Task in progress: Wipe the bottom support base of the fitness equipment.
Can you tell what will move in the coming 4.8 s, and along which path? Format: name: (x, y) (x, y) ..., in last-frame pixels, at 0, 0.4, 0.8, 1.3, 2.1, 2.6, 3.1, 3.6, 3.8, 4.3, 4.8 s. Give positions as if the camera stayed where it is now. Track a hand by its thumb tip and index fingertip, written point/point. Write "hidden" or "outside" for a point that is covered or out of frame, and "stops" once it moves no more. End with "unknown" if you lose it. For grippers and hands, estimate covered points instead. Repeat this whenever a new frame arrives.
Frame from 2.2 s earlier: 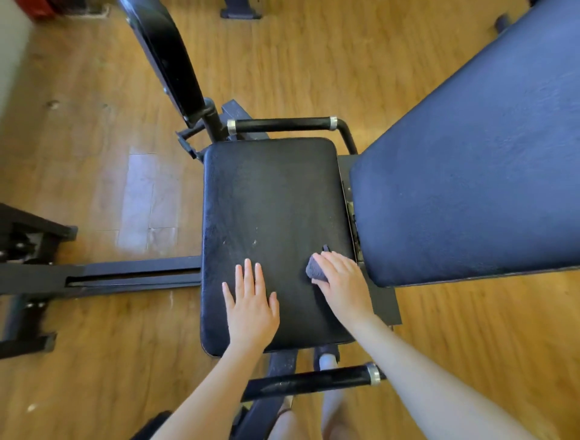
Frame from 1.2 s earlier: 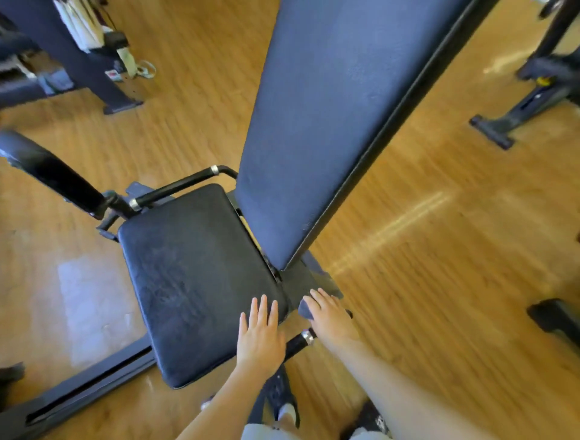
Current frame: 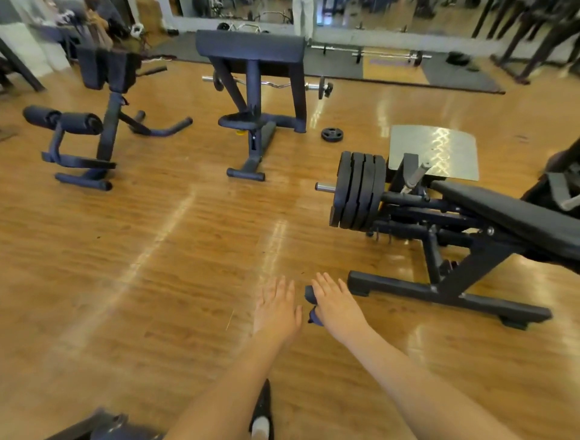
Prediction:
small grey cleaning cloth: (314, 301) (284, 214) (261, 157) (237, 111) (248, 117) (245, 119) (254, 117) (253, 114) (251, 118) (254, 112) (244, 122)
left hand: (300, 300)/(290, 274) (270, 209)/(265, 194) (253, 155)/(249, 147) (228, 111)/(225, 106) (239, 114)/(239, 109) (240, 122)/(241, 121) (240, 122)/(241, 121) (240, 122)/(241, 122) (240, 122)/(241, 121) (240, 122)/(241, 122) (238, 118)/(241, 115)
right hand: (315, 298)/(311, 271) (286, 212)/(284, 196) (263, 154)/(261, 145) (239, 110)/(236, 102) (249, 117)/(249, 111) (241, 121)/(245, 117) (253, 116)/(252, 114) (253, 114)/(251, 112) (251, 118)/(251, 116) (254, 112)/(252, 110) (243, 123)/(242, 122)

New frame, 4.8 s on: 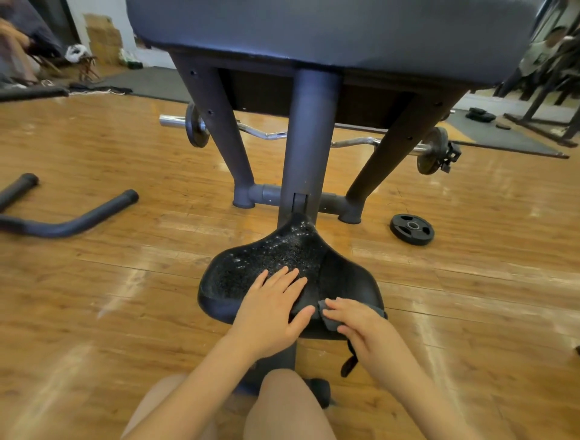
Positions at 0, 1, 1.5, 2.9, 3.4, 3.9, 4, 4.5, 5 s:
small grey cleaning cloth: (335, 314) (333, 253) (314, 295) (310, 249) (294, 289) (310, 240) (314, 233) (280, 288) (261, 287)
left hand: (312, 306)/(307, 267) (269, 316)/(250, 281) (271, 318)/(250, 280) (274, 322)/(252, 270) (272, 318)/(249, 284) (262, 310)/(251, 282) (263, 312)/(251, 281) (264, 316)/(250, 279) (246, 305)/(229, 273)
right hand: (334, 323)/(319, 310) (336, 251)/(324, 247) (305, 305)/(288, 295) (313, 249)/(300, 246) (284, 306)/(259, 286) (314, 244)/(298, 236) (315, 234)/(303, 225) (284, 295)/(265, 283) (255, 307)/(235, 299)

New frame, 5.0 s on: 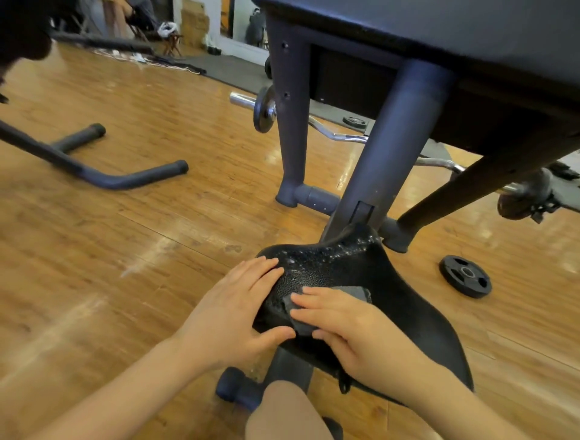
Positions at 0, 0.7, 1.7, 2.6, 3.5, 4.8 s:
small grey cleaning cloth: (322, 306) (286, 281) (297, 288) (388, 325) (328, 287) (342, 256)
left hand: (297, 323)/(279, 274) (292, 331)/(264, 244) (285, 325)/(251, 231) (300, 311)/(290, 262) (287, 289)/(280, 237) (290, 269)/(295, 226)
right hand: (310, 330)/(284, 311) (290, 284)/(267, 270) (289, 305)/(267, 296) (383, 335)/(366, 314) (314, 299)/(293, 274) (334, 271)/(319, 248)

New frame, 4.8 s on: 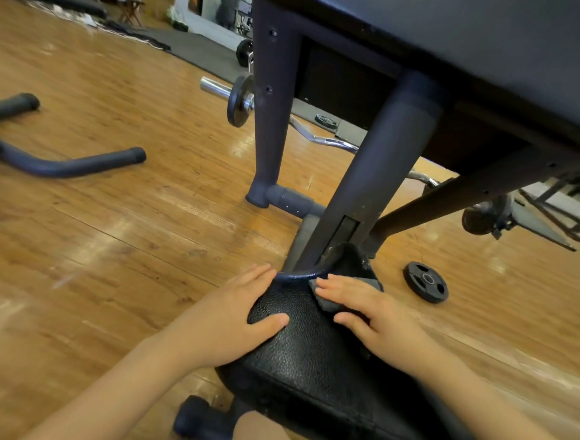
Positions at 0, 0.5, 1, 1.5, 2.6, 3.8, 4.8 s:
small grey cleaning cloth: (340, 293) (348, 236) (359, 303) (357, 240) (387, 291) (435, 439) (417, 418)
left hand: (285, 320)/(284, 253) (289, 317)/(283, 257) (281, 323)/(282, 257) (290, 321)/(281, 259) (285, 313)/(279, 260) (302, 351)/(289, 293) (294, 371)/(285, 301)
right hand: (331, 312)/(312, 281) (346, 233)/(332, 229) (358, 313)/(342, 292) (360, 239)/(349, 229) (384, 279)/(370, 294) outside/(384, 396) outside/(387, 394)

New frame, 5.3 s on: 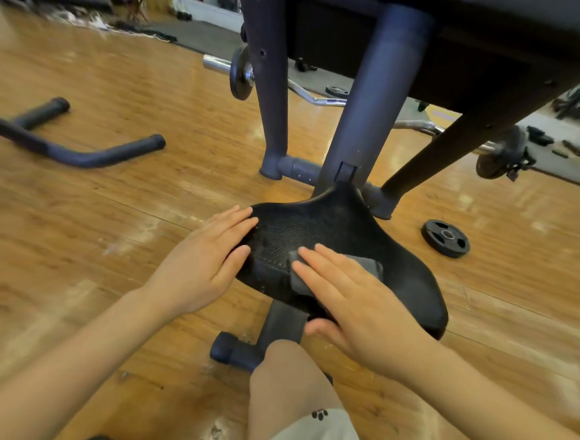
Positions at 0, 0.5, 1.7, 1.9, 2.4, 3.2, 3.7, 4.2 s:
small grey cleaning cloth: (330, 274) (352, 297) (252, 216) (261, 231) (231, 227) (259, 204) (332, 177) (370, 195)
left hand: (248, 243)/(255, 215) (348, 314)/(341, 266) (261, 207)/(257, 189) (272, 236)/(266, 211) (258, 233)/(199, 192) (254, 215)/(238, 189) (268, 211)/(264, 188) (264, 209)/(264, 190)
right hand: (297, 324)/(293, 262) (353, 267)/(343, 241) (359, 260)/(348, 249) (349, 257)/(337, 243) (220, 219)/(202, 204) (250, 201)/(243, 199) (336, 171)/(326, 170) (372, 201)/(365, 187)

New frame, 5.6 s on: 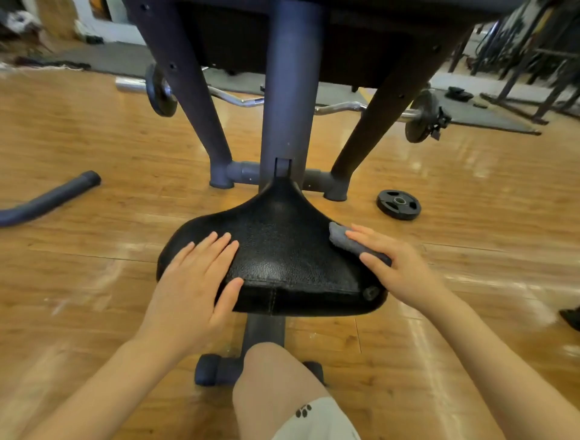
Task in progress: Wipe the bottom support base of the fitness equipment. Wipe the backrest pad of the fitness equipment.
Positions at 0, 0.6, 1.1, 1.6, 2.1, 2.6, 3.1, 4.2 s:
small grey cleaning cloth: (353, 242) (273, 214) (259, 223) (27, 43) hidden hidden outside outside
left hand: (238, 276)/(232, 246) (238, 258)/(234, 239) (238, 274)/(235, 251) outside unknown
right hand: (355, 252)/(341, 224) (275, 223)/(262, 197) (257, 240)/(257, 200) (49, 51)/(30, 10) unknown

